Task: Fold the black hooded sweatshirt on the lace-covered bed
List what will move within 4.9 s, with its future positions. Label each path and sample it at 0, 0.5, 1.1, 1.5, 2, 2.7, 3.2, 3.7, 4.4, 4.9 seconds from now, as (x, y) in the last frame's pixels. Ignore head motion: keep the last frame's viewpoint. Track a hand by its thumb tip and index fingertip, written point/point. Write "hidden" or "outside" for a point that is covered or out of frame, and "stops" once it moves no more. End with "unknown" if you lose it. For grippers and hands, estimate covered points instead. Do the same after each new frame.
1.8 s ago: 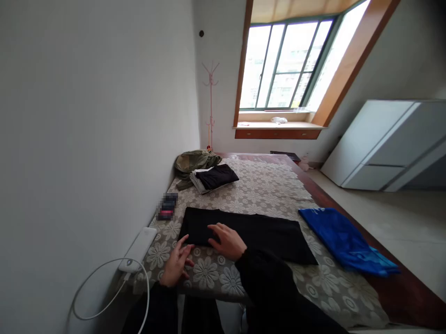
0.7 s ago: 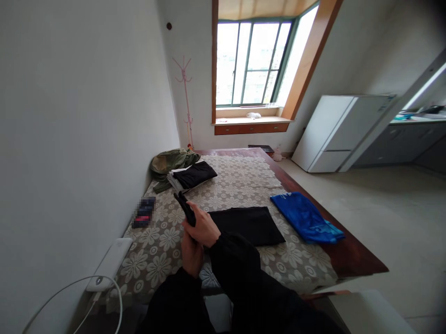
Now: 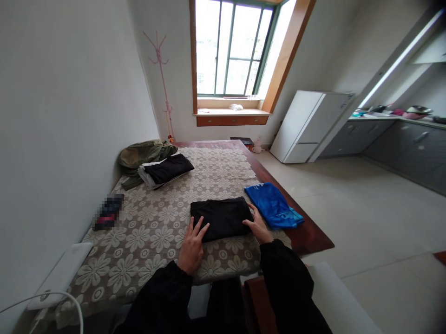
plain black folded garment: (221, 218) (221, 217) (222, 221) (210, 246) (209, 246) (253, 219) (275, 205) stops
left hand: (197, 243)/(210, 224) (202, 240)/(206, 222) (205, 231)/(202, 211) (177, 252)/(184, 226) (180, 248)/(183, 228) (175, 240)/(180, 229) stops
right hand: (244, 221)/(246, 203) (243, 217)/(244, 206) (216, 239)/(212, 232) (235, 235)/(226, 240) (228, 244)/(231, 240) unknown

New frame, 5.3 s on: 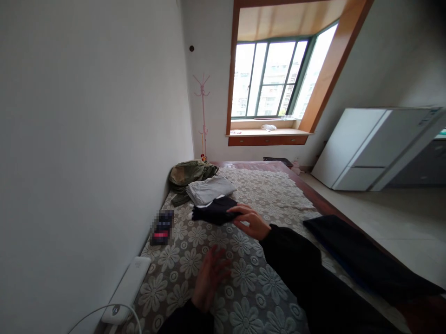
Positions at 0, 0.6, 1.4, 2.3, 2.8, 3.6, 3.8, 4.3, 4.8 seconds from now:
black top with red logo and white trim: (217, 211) (247, 271) outside outside outside outside outside hidden (274, 317)
left hand: (211, 253)/(219, 247) (231, 275)/(233, 264) unknown
right hand: (233, 223)/(230, 226) (246, 278)/(241, 278) (332, 284)/(308, 273) outside (308, 324)/(293, 316) (321, 247)/(310, 242) (339, 265)/(327, 262) unknown

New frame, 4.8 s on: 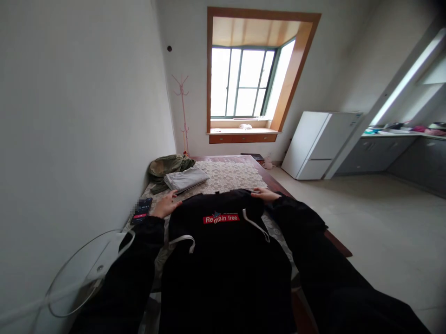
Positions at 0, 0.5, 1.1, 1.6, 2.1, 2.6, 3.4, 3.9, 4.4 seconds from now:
black top with red logo and white trim: (224, 255) (221, 252) (222, 247) (221, 245) (220, 251) (221, 255) (228, 245) (223, 245) (224, 245)
left hand: (181, 201)/(177, 193) (179, 212)/(179, 208) (177, 207)/(176, 204) (177, 204)/(175, 201) (165, 280)/(155, 284) (160, 284)/(154, 285) (185, 251)/(187, 236) (178, 256)/(187, 240) (168, 253)/(177, 243)

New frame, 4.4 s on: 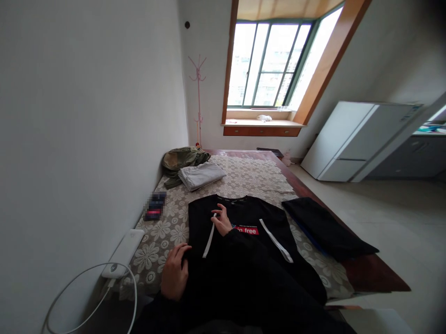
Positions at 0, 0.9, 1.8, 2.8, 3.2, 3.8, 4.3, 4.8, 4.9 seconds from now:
black top with red logo and white trim: (245, 258) (249, 255) (234, 254) (236, 255) (237, 254) (235, 254) (235, 253) (237, 261) (236, 260)
left hand: (183, 260)/(192, 249) (179, 259)/(187, 255) (282, 261)/(275, 255) (280, 241)/(277, 241) (288, 241)/(279, 236) (291, 255)/(266, 224) (291, 261)/(272, 229) (197, 211)/(192, 206) (193, 207)/(189, 204)

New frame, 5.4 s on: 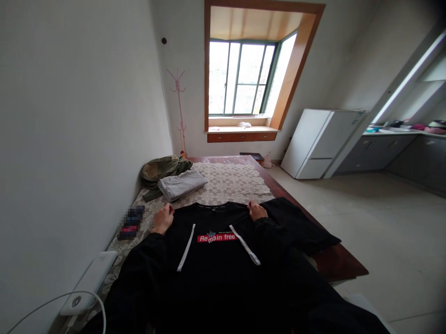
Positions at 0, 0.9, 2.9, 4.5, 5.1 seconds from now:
black top with red logo and white trim: (219, 266) (218, 264) (221, 277) (214, 244) (216, 250)
left hand: (173, 211)/(173, 209) (189, 215)/(192, 209) (131, 304)/(134, 293) unknown
right hand: (249, 207)/(248, 207) (237, 215)/(234, 206) (338, 294)/(328, 287) (279, 253)/(281, 246) (290, 277)/(295, 277)

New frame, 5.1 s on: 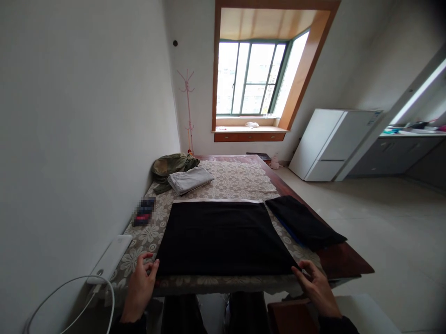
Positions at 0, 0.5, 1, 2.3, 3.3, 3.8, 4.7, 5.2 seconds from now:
black top with red logo and white trim: (222, 238) (222, 239) (223, 252) (221, 229) (219, 231) (218, 230) (203, 230) (195, 229)
left hand: (160, 259)/(154, 256) (161, 258)/(154, 258) (155, 292)/(154, 282) (209, 220)/(211, 210) (193, 227)/(195, 219) (226, 258)/(230, 241) (208, 229)/(215, 218) (178, 231)/(172, 222)
right hand: (292, 267)/(297, 268) (292, 267)/(295, 260) (310, 297)/(303, 283) (234, 217)/(231, 207) (255, 228)/(255, 218) (276, 253)/(269, 240) (234, 216)/(243, 205) (218, 226)/(219, 221)

